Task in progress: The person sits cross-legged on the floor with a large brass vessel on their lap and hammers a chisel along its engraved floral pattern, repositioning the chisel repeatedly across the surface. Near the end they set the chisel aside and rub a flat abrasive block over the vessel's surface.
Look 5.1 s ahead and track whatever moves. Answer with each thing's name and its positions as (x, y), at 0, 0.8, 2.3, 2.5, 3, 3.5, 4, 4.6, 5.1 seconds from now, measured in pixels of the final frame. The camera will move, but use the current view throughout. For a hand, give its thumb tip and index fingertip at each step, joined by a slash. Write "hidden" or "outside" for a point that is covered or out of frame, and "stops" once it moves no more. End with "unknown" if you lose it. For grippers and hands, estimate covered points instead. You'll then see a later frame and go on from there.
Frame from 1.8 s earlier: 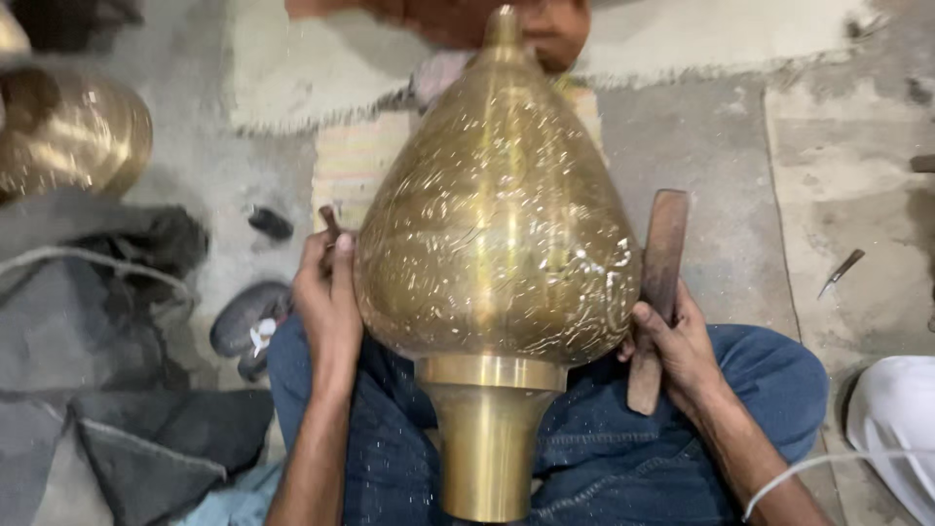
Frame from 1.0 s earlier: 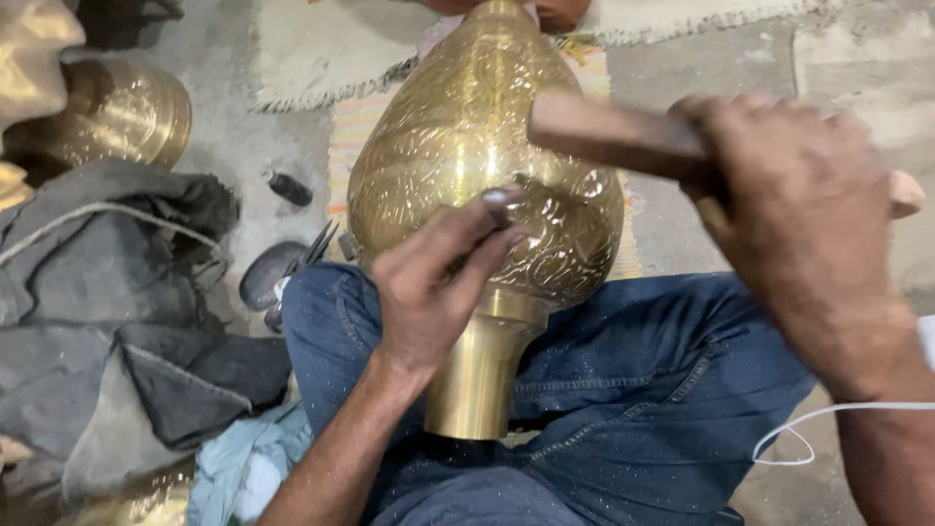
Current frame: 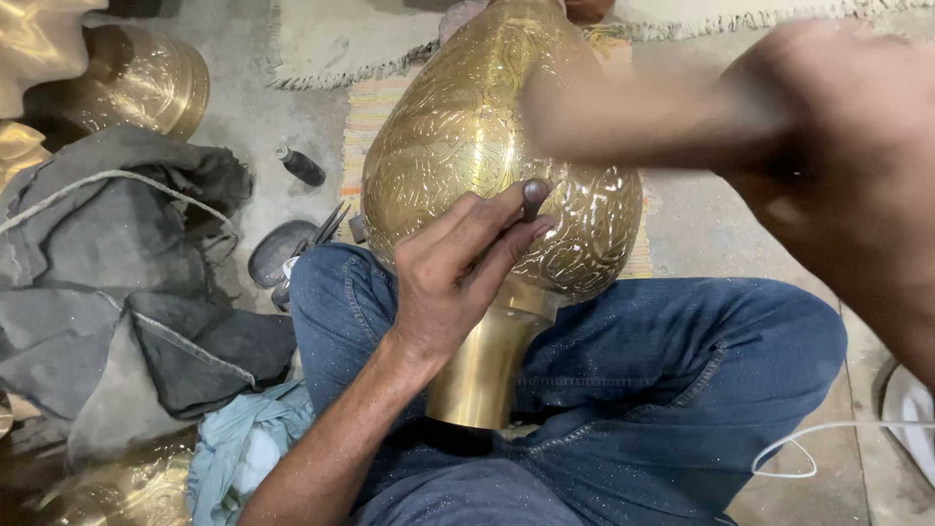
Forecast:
small steel chisel: (532, 203) hidden (653, 190) (656, 190) (661, 191) (673, 194) (663, 173) (651, 146) (644, 164)
wooden mallet stick: (716, 124) (762, 115) outside (876, 125) (892, 109) (910, 96) (889, 133) (852, 123) (893, 27)
left hand: (534, 231)/(528, 193) (588, 215)/(582, 180) (653, 222)/(653, 172) (659, 219)/(660, 178) (661, 217)/(664, 185) (665, 224)/(673, 175) (669, 230)/(675, 189) (681, 163)/(664, 124) (647, 197)/(622, 169)
right hand: (717, 134)/(742, 110) (781, 102)/(821, 79) (868, 144)/(934, 80) (864, 122)/(925, 64) (894, 110)/outside (908, 111)/outside (916, 125)/outside (840, 122)/(856, 104) (914, 5)/outside

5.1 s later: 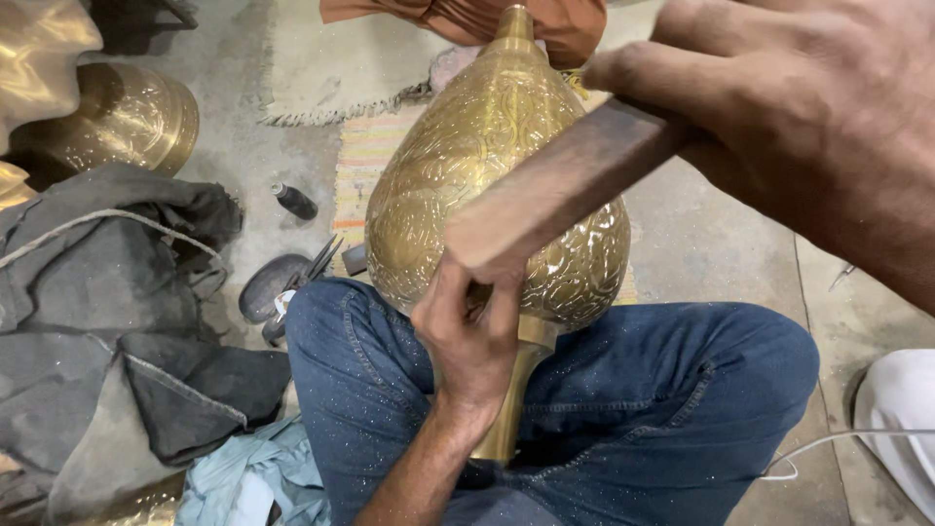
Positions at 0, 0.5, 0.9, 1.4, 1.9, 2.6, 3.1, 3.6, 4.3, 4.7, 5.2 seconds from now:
small steel chisel: (496, 230) (497, 241) (500, 230) (511, 226) (518, 226) (530, 229) (536, 234) (546, 236) (559, 241) (569, 224) (581, 202)
wooden mallet stick: (628, 143) (612, 127) (646, 48) (719, 49) (695, 64) (654, 106) (659, 120) (704, 118) (748, 130) (706, 179) (747, 198)
left hand: (506, 255)/(485, 233) (517, 248)/(492, 236) (522, 244)/(493, 210) (531, 242)/(503, 206) (539, 244)/(514, 209) (546, 248)/(523, 212) (552, 251)/(535, 226) (560, 253)/(546, 226) (567, 259)/(555, 233) (571, 260)/(564, 239) (572, 267)/(570, 235)
right hand: (641, 128)/(617, 81) (610, 79)/(577, 50) (617, 62)/(594, 47) (671, 101)/(673, 79) (660, 76)/(659, 71) (710, 120)/(724, 116) (712, 140)/(727, 126) (711, 142)/(721, 128) (719, 155)/(735, 120) (734, 157)/(740, 136) (754, 166)/(770, 137)

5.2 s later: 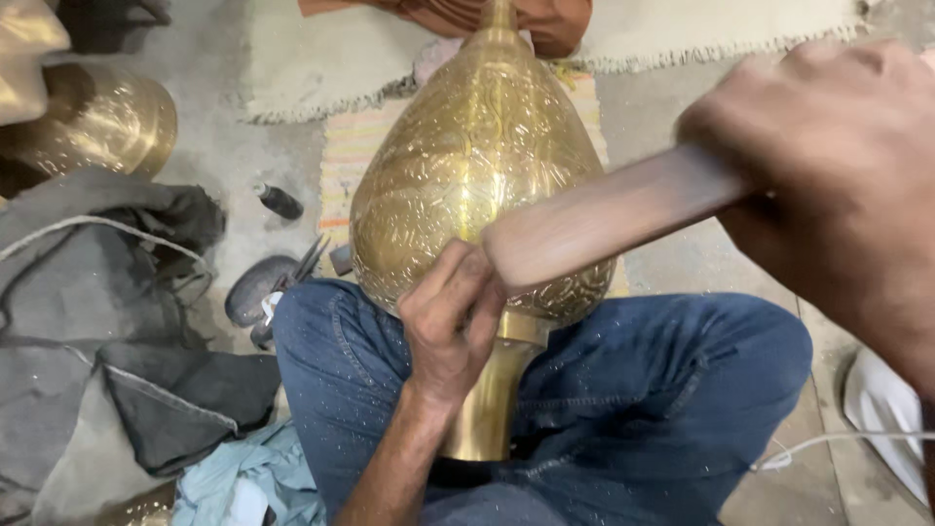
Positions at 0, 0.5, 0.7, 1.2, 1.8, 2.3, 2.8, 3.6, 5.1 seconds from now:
small steel chisel: (520, 198) (532, 175) (562, 178) (551, 180) (545, 194) (545, 197) (546, 196) (546, 194) (545, 205)
wooden mallet stick: (679, 190) (655, 175) (648, 187) (717, 84) (687, 135) (673, 145) (663, 152) (768, 94) (674, 186)
left hand: (515, 265)/(507, 233) (529, 212)/(518, 169) (561, 215)/(556, 167) (554, 221)/(540, 174) (546, 228)/(538, 188) (546, 228)/(538, 188) (547, 230)/(541, 187) (544, 232)/(538, 187) (545, 238)/(545, 187)
right hand: (686, 156)/(697, 125) (665, 198)/(680, 165) (667, 215)/(670, 175) (739, 112)/(758, 58) (706, 149)/(725, 115) (693, 146)/(710, 116) (674, 162)/(694, 119) (695, 160)/(708, 124) (701, 185)/(720, 153)

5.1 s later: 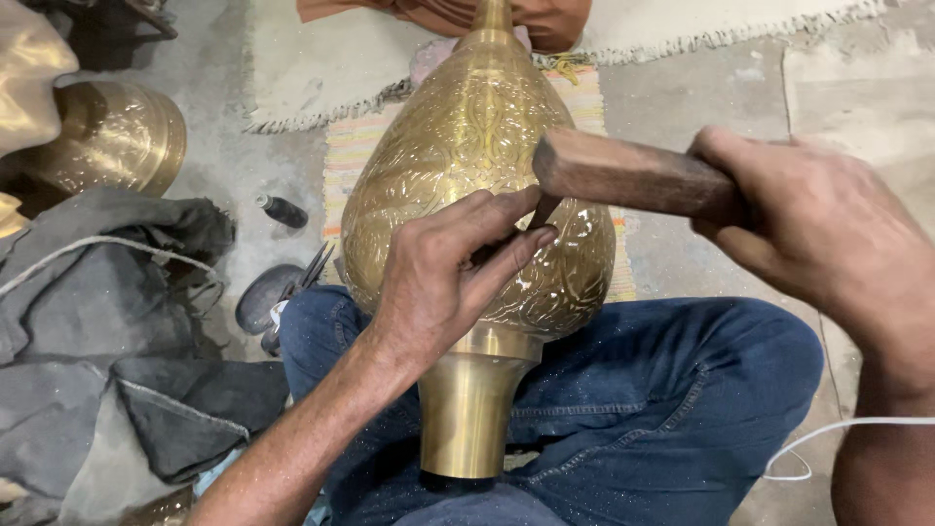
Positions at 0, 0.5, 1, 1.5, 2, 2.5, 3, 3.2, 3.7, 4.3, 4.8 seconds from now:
small steel chisel: (542, 212) (544, 203) (547, 205) (548, 207) (545, 211) (533, 206) (529, 212) (533, 206) (379, 178) (422, 210) (428, 215)
wooden mallet stick: (679, 186) (721, 114) (835, 109) (761, 125) (686, 195) (692, 192) (692, 181) (721, 166) (634, 158) (589, 79) (507, 50)
left hand: (543, 245)/(542, 194) (543, 243)/(540, 192) (537, 248)/(536, 199) (538, 251)/(540, 205) (537, 249)/(545, 200) (531, 244)/(536, 205) (530, 251)/(526, 206) (528, 251)/(522, 206) (418, 202)/(395, 154) (449, 228)/(425, 208) (459, 228)/(435, 224)
right hand: (708, 185)/(728, 150) (735, 154)/(770, 132) (704, 128)/(743, 118) (711, 197)/(709, 177) (699, 218)/(729, 196) (711, 205)/(743, 184) (688, 187)/(719, 154) (676, 208)/(698, 173) (645, 188)/(667, 156) (612, 88)/(633, 50) (540, 71)/(537, 29)

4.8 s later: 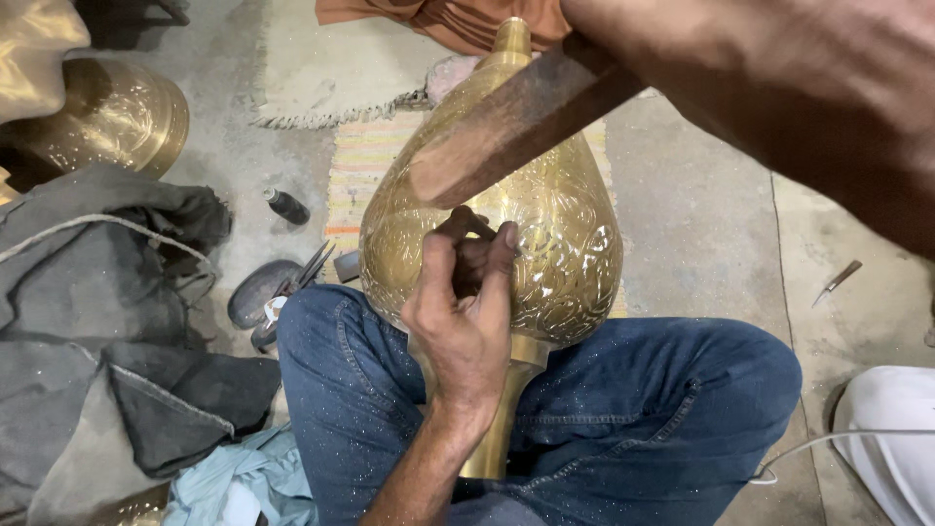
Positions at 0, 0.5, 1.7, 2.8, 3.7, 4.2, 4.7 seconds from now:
small steel chisel: (476, 225) (479, 222) (487, 219) (500, 223) (498, 214) (504, 214) (502, 223)
wooden mallet stick: (577, 85) (559, 69) (600, 72) (622, 110) (686, 60) (663, 66) (609, 103)
left hand: (506, 239)/(482, 234) (506, 236)/(475, 215) (508, 234)/(491, 217) (519, 234)/(494, 208) (520, 232)/(501, 206) (525, 232)/(505, 203) (524, 242)/(505, 214)
right hand: (605, 107)/(608, 70) (580, 110)/(581, 74) (645, 124)/(639, 94) (640, 109)/(630, 79) (666, 118)/(650, 90) (630, 102)/(608, 77) (662, 106)/(638, 79)

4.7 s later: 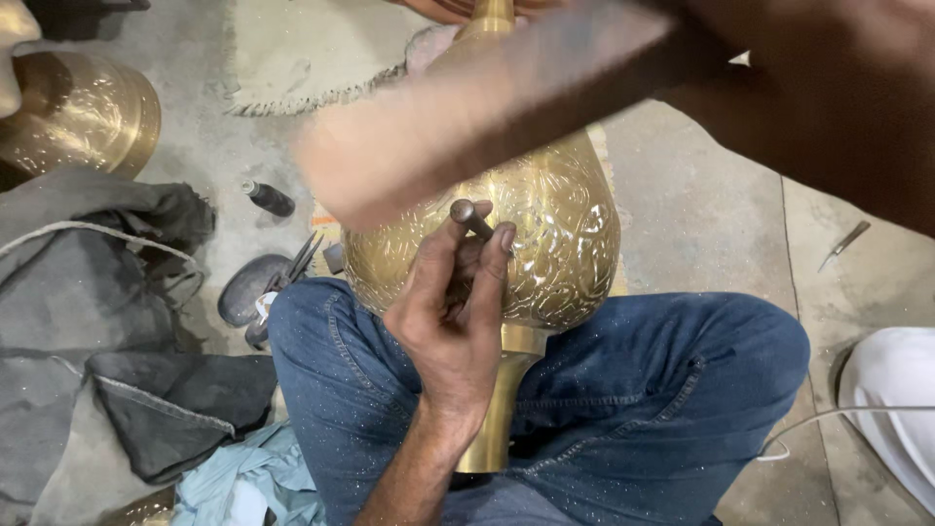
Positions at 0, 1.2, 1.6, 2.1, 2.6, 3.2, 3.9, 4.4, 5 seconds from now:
small steel chisel: (475, 222) (485, 227) (474, 219) (480, 217) (476, 218) (485, 224) (481, 218) (485, 219) (489, 241)
wooden mallet stick: (584, 80) (606, 116) (585, 72) (595, 42) (575, 66) (599, 113) (694, 37) (634, 51) (615, 136)
right hand: (645, 81)/(616, 51) (650, 126)/(662, 83) (634, 126)/(632, 58) (620, 104)/(625, 73) (622, 122)/(602, 60) (635, 109)/(622, 58) (652, 102)/(649, 72) (639, 99)/(642, 80) (631, 110)/(641, 77)

